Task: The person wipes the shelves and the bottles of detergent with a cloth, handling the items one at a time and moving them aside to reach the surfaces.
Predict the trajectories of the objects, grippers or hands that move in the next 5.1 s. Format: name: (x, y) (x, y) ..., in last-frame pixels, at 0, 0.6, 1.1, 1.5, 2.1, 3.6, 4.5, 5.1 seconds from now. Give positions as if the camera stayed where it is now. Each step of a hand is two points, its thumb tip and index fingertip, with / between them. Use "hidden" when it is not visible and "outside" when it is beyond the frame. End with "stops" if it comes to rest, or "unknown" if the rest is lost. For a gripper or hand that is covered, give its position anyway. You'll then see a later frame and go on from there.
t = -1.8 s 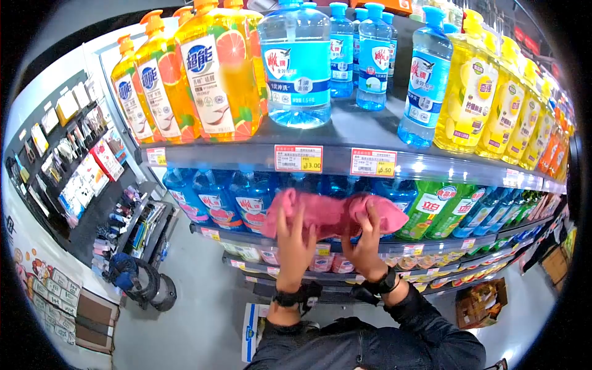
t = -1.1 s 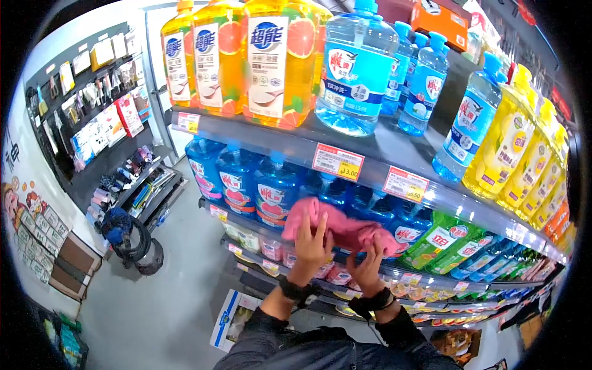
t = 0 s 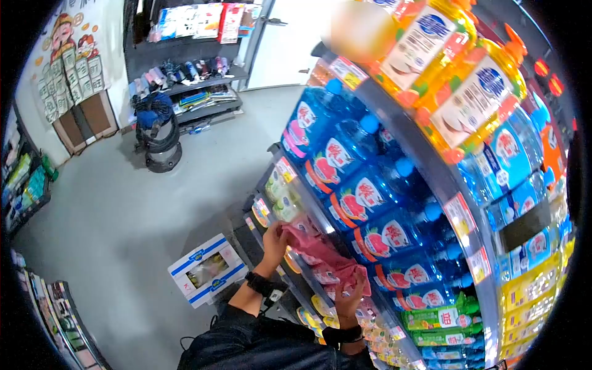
pink cleaning cloth: (322, 253) (298, 187) (318, 227) (316, 227) (331, 254) (287, 258) (309, 293) (276, 247)
left hand: (288, 232)/(288, 224) (289, 165)/(275, 146) (317, 216)/(304, 192) (305, 215)/(307, 193) (321, 248)/(332, 230) (281, 236)/(278, 230) (323, 299)/(320, 284) (286, 249)/(283, 234)
right hand: (341, 283)/(355, 271) (301, 220)/(308, 202) (324, 265)/(330, 252) (317, 251)/(323, 234) (328, 285)/(335, 271) (300, 271)/(298, 271) (332, 307)/(326, 306) (295, 255)/(288, 253)

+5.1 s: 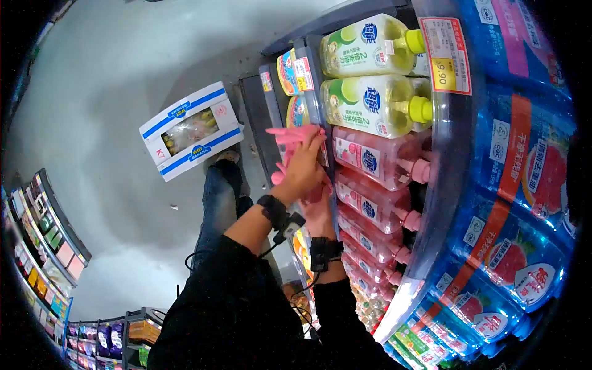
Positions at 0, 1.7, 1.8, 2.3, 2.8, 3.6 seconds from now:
pink cleaning cloth: (302, 155) (320, 240) (323, 232) (301, 131) (304, 144) (319, 270)
left hand: (317, 167)/(324, 140) (334, 257)/(335, 244) (332, 244)/(330, 227) (289, 108)/(282, 91) (305, 121)/(308, 125) (318, 262)/(319, 258)
right hand: (328, 184)/(317, 173) (330, 262)/(330, 257) (331, 257)/(331, 251) (317, 164)/(314, 154) (317, 174)/(314, 166) (332, 275)/(332, 272)

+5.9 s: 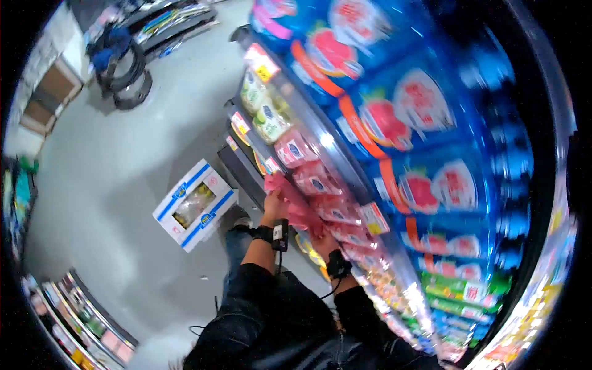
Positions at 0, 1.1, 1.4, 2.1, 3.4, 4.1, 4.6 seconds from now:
pink cleaning cloth: (294, 203) (363, 309) (371, 295) (381, 275) (377, 262) (377, 274) (367, 253)
left hand: (285, 194)/(283, 191) (363, 295)/(364, 283) (367, 274)/(364, 268) (371, 257)/(387, 248) (377, 253)/(387, 243) (377, 263)/(387, 252) (361, 223)/(365, 214)
right hand: (318, 228)/(315, 225) (370, 318)/(371, 313) (378, 311)/(379, 306) (389, 271)/(405, 271) (385, 258)/(392, 253) (382, 273)/(391, 272) (390, 261)/(398, 257)

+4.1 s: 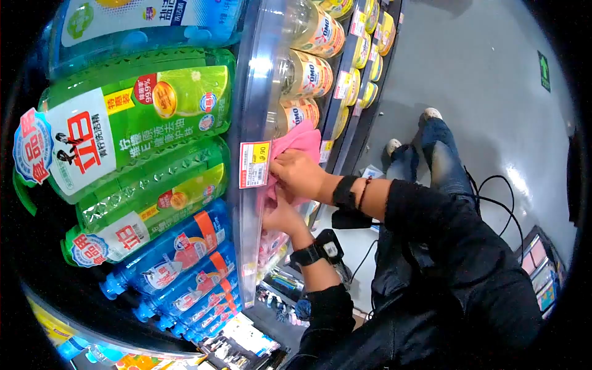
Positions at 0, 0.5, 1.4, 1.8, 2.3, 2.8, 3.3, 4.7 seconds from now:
pink cleaning cloth: (296, 150) (292, 153) (295, 148) (298, 145) (285, 143) (293, 148) (298, 160) (373, 176)
left hand: (280, 185)/(260, 187) (268, 204)/(261, 198) (277, 192)/(259, 189) (274, 188)/(251, 184) (266, 191)/(258, 180) (266, 184)/(254, 181) (275, 191)/(266, 183) (364, 181)/(350, 154)
right hand: (281, 181)/(271, 167) (261, 187)/(250, 180) (276, 184)/(264, 172) (280, 184)/(266, 163) (265, 187)/(253, 179) (268, 184)/(258, 166) (277, 188)/(271, 170) (366, 150)/(351, 132)

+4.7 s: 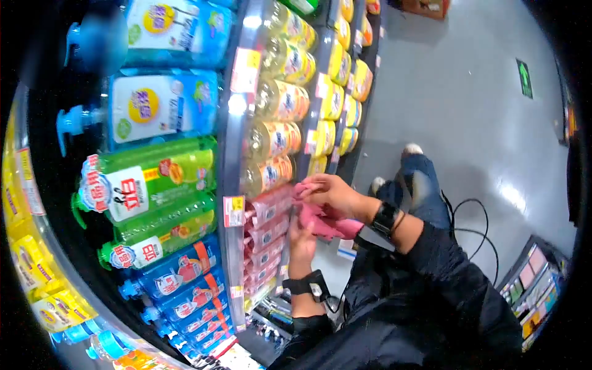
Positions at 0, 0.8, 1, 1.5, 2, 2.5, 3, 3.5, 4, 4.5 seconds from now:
pink cleaning cloth: (319, 217) (349, 170) (338, 162) (316, 128) (343, 88) (305, 92) (283, 70) (283, 64) (278, 67) (280, 87)
left hand: (312, 221)/(306, 201) (352, 181)/(348, 161) (334, 170)/(326, 156) (311, 163)/(302, 159) (329, 121)/(320, 120) (290, 142)/(287, 142) (257, 122)/(252, 121) (263, 105)/(264, 107) (259, 121)/(264, 122) (277, 135)/(261, 132)
right hand: (309, 199)/(301, 186) (348, 149)/(351, 169) (341, 148)/(345, 168) (306, 103)/(310, 116) (331, 48)/(335, 56) (306, 51)/(306, 65) (262, 90)/(258, 84) (254, 86)/(254, 83) (260, 84)/(256, 80) (289, 87)/(282, 77)

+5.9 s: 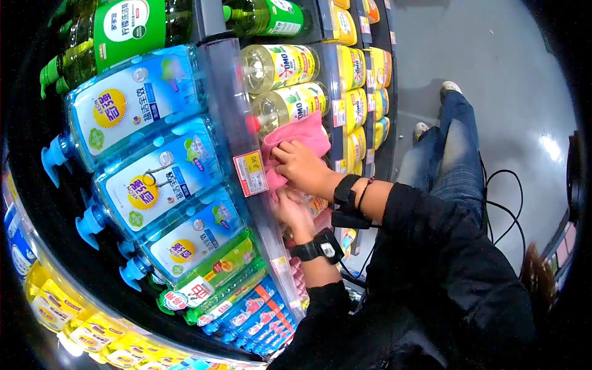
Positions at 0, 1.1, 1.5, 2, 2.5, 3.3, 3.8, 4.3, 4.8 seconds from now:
pink cleaning cloth: (294, 143) (295, 139) (296, 144) (301, 141) (299, 148) (296, 146) (296, 151) (289, 90) (287, 83)
left hand: (280, 184)/(284, 191) (275, 182)/(271, 175) (290, 190)/(281, 184) (284, 181)/(275, 175) (293, 186)/(291, 182) (289, 194)/(271, 190) (303, 193)/(295, 180) (298, 159)/(270, 155) (268, 136)/(266, 135)
right hand: (286, 175)/(279, 169) (276, 177)/(267, 166) (282, 174)/(276, 168) (279, 173)/(276, 168) (290, 187)/(287, 183) (289, 178)/(272, 160) (296, 179)/(277, 165) (289, 127)/(273, 106) (272, 121)/(260, 107)

